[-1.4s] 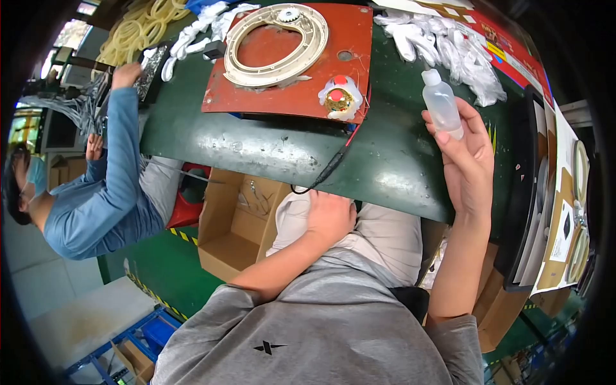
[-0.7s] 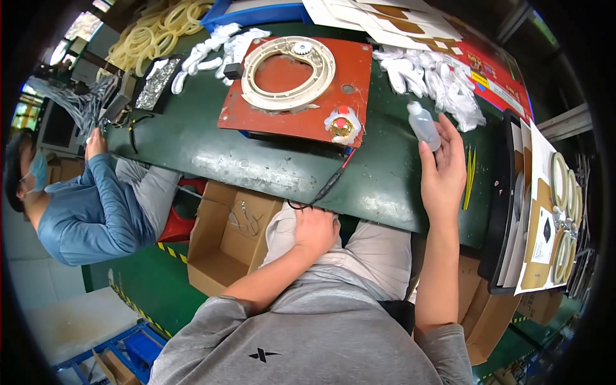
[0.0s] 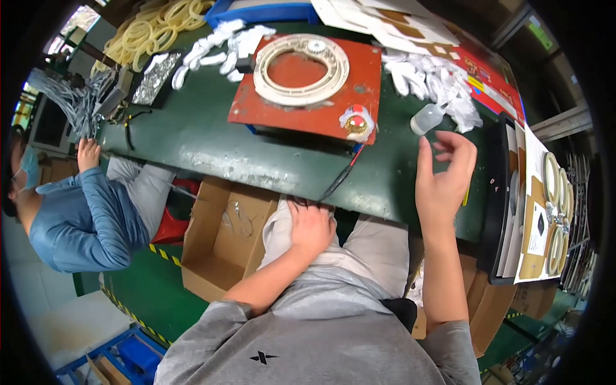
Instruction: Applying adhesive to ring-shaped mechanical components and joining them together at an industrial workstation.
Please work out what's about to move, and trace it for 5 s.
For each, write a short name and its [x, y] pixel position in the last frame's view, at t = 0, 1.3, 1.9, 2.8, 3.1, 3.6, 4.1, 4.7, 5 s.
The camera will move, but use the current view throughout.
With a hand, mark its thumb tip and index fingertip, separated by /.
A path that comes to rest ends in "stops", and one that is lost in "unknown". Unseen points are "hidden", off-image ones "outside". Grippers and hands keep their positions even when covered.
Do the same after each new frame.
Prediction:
left hand: [330, 220]/[324, 199] [335, 218]/[331, 208] [342, 224]/[339, 212] [346, 228]/[342, 212] [342, 227]/[339, 212] [343, 226]/[340, 211] [341, 221]/[336, 211] [341, 225]/[337, 213] [336, 221]/[332, 207]
right hand: [424, 144]/[444, 130] [375, 92]/[377, 89] [371, 91]/[372, 83] [370, 87]/[371, 87] [370, 85]/[373, 86] [375, 85]/[373, 85] [380, 85]/[383, 78] [368, 85]/[372, 85] [368, 83]/[369, 85]

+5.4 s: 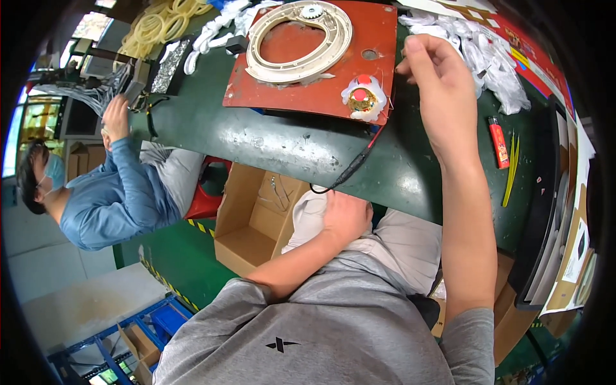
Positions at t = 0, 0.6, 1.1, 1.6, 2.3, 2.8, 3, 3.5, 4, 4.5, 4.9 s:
right hand: [406, 41]/[400, 44] [386, 53]/[387, 45] [382, 48]/[388, 48] [390, 56]/[390, 46] [384, 48]/[393, 44] [393, 55]/[392, 46] [385, 49]/[390, 46] [387, 50]/[393, 48] [399, 67]/[395, 69] [391, 89]/[394, 86] [392, 87]/[398, 85]

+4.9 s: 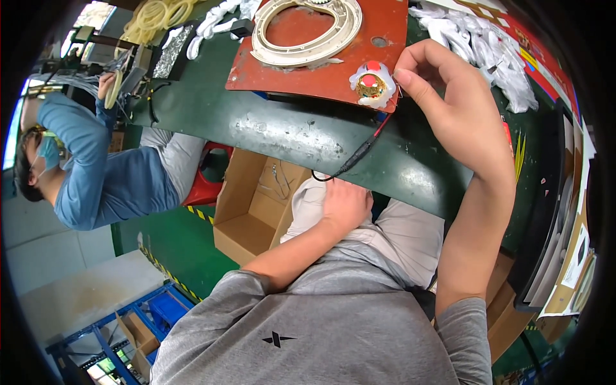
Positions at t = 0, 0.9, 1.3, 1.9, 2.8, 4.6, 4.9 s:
right hand: [401, 75]/[406, 74] [407, 54]/[403, 46] [395, 72]/[398, 71] [406, 63]/[407, 68] [408, 91]/[410, 95] [401, 237]/[389, 216] [337, 282]/[330, 274]

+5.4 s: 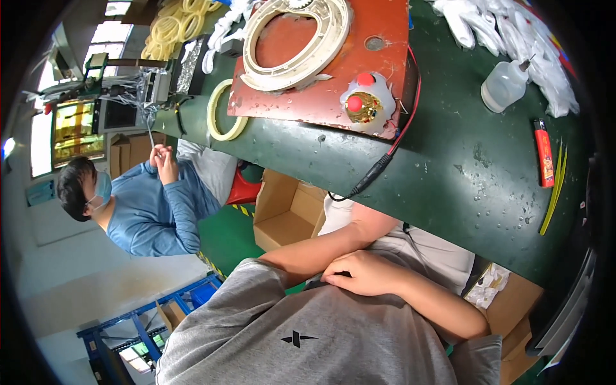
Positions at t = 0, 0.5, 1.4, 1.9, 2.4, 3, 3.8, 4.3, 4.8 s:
cream plastic ring with gray strap: [226, 111] [226, 111] [182, 120] [287, 35] [286, 34] [330, 22] [298, 34] stops
left hand: [400, 202]/[399, 194] [390, 203]/[385, 181] [187, 139]/[186, 129] [297, 71]/[290, 52] [284, 31]/outside [360, 4]/outside [396, 151]/[360, 54] [393, 137]/[375, 82] [393, 138]/[360, 84]
right hand: [331, 279]/[328, 278] [330, 275]/[327, 276] [347, 240]/[344, 250] [350, 240]/[346, 250] [351, 237]/[346, 247] stops

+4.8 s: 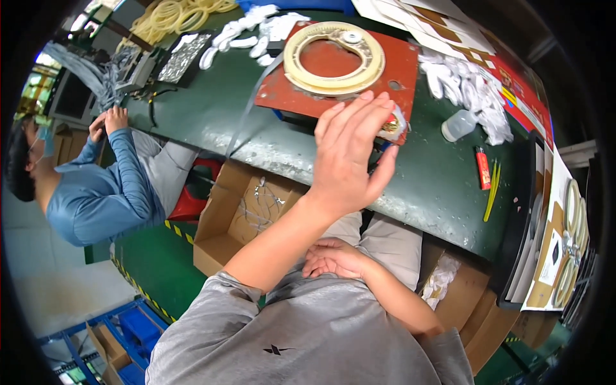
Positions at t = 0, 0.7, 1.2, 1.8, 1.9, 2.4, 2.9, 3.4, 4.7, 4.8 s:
left hand: [389, 149]/[388, 107] [389, 148]/[386, 107] [389, 148]/[387, 106] [379, 144]/[382, 106] [378, 143]/[381, 105] [382, 145]/[383, 107] [385, 148]/[386, 106] [378, 143]/[385, 103] [383, 147]/[387, 104] [383, 146]/[387, 104]
right hand: [314, 249]/[306, 256] [314, 249]/[307, 257] [317, 246]/[308, 255] [320, 243]/[309, 252] stops

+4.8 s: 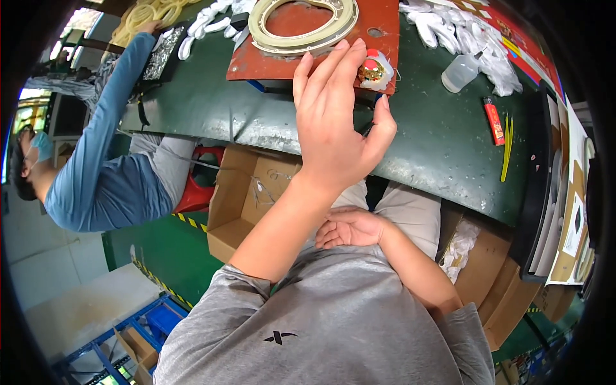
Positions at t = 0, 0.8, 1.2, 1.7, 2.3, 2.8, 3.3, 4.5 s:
cream plastic ring with gray strap: [302, 19] [302, 19] [302, 19] [302, 19] [302, 19] [302, 19] [304, 18] [202, 48]
left hand: [373, 101]/[366, 51] [374, 101]/[366, 51] [374, 98]/[363, 47] [367, 95]/[356, 48] [345, 89]/[351, 41] [337, 97]/[349, 42] [250, 3]/outside [175, 37]/[179, 26]

